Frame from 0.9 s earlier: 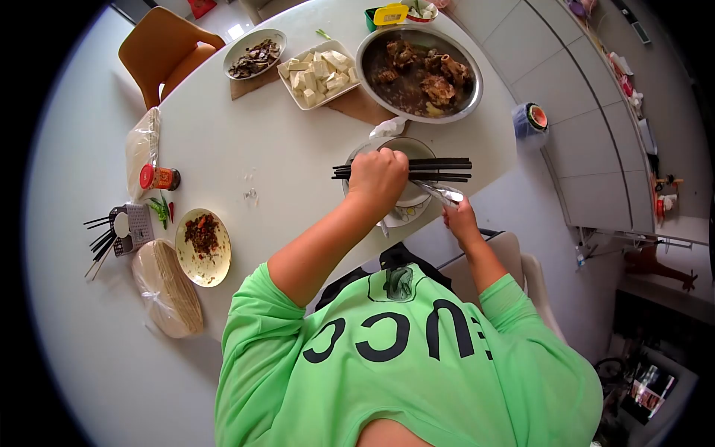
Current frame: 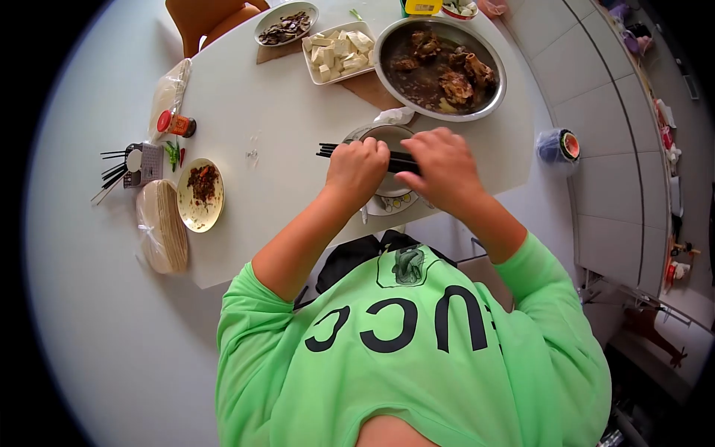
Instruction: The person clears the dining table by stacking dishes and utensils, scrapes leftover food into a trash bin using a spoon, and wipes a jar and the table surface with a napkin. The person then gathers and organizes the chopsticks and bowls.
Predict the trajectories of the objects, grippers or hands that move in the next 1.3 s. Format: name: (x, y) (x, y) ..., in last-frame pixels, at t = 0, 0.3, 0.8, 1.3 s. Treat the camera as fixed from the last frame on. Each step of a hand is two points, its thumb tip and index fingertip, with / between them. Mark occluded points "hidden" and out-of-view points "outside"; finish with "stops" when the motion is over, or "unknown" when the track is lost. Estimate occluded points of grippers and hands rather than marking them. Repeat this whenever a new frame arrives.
bundle of black chopsticks: (389, 160) (383, 161) (459, 138) (443, 170)
crumpled white napkin: hidden hidden (321, 139) (348, 112)
left hand: (377, 160)/(375, 153) (359, 176)/(365, 155) (313, 136)/(313, 139) (335, 180)/(339, 176)
right hand: (404, 168)/(411, 149) (395, 160)/(396, 156) (440, 144)/(446, 147) (436, 159)/(428, 165)

